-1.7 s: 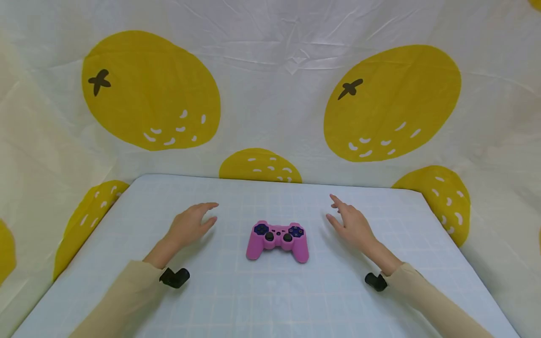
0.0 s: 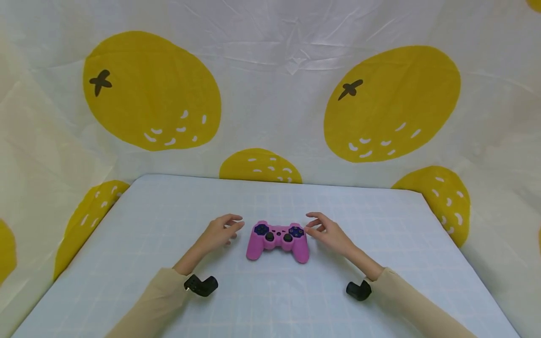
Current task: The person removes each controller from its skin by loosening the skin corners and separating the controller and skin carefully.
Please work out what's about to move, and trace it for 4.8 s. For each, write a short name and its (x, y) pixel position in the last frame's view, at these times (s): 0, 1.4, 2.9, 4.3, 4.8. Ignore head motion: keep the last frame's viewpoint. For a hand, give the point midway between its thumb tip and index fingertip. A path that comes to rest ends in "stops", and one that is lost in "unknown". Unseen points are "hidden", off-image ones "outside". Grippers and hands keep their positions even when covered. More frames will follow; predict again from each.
left hand: (241, 223) (252, 228) (255, 233) (254, 225) (255, 223)
right hand: (306, 224) (299, 230) (300, 234) (301, 228) (302, 226)

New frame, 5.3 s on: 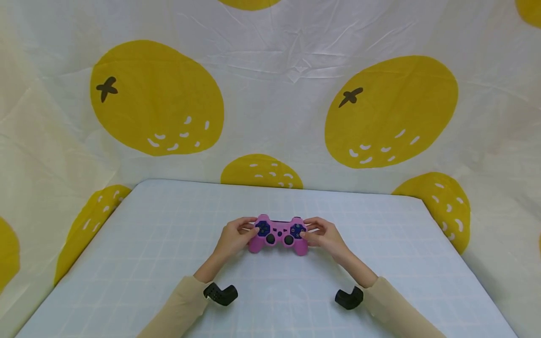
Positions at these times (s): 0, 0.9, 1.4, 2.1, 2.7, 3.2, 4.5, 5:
right hand: (302, 231) (302, 231) (303, 231) (304, 233) (305, 229) (305, 223) (291, 225) (290, 228)

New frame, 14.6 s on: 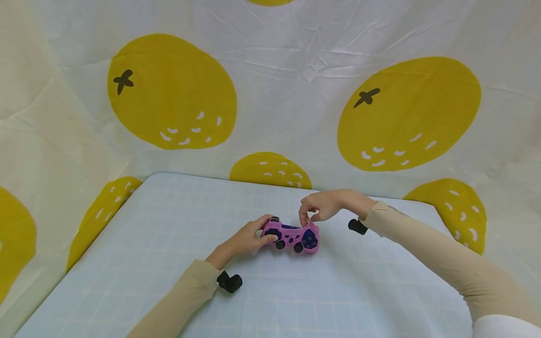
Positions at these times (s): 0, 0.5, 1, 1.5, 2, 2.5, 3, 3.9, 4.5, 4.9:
right hand: (307, 225) (307, 229) (306, 231) (308, 228) (311, 227) (314, 234) (317, 239) (322, 246) stops

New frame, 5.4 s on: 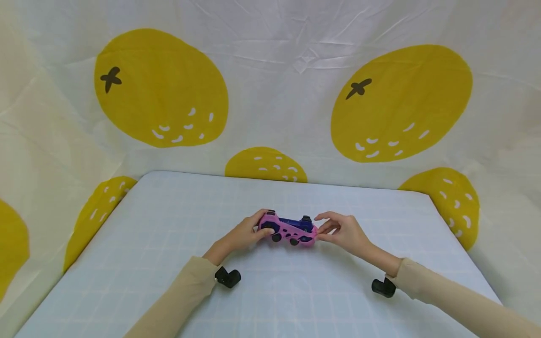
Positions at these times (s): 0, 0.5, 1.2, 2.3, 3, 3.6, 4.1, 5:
left hand: (273, 223) (273, 223) (272, 226) (272, 225) (271, 224) (275, 223) (282, 231) (279, 236)
right hand: (315, 231) (316, 237) (316, 241) (316, 242) (307, 227) (302, 227) (302, 227) (301, 234)

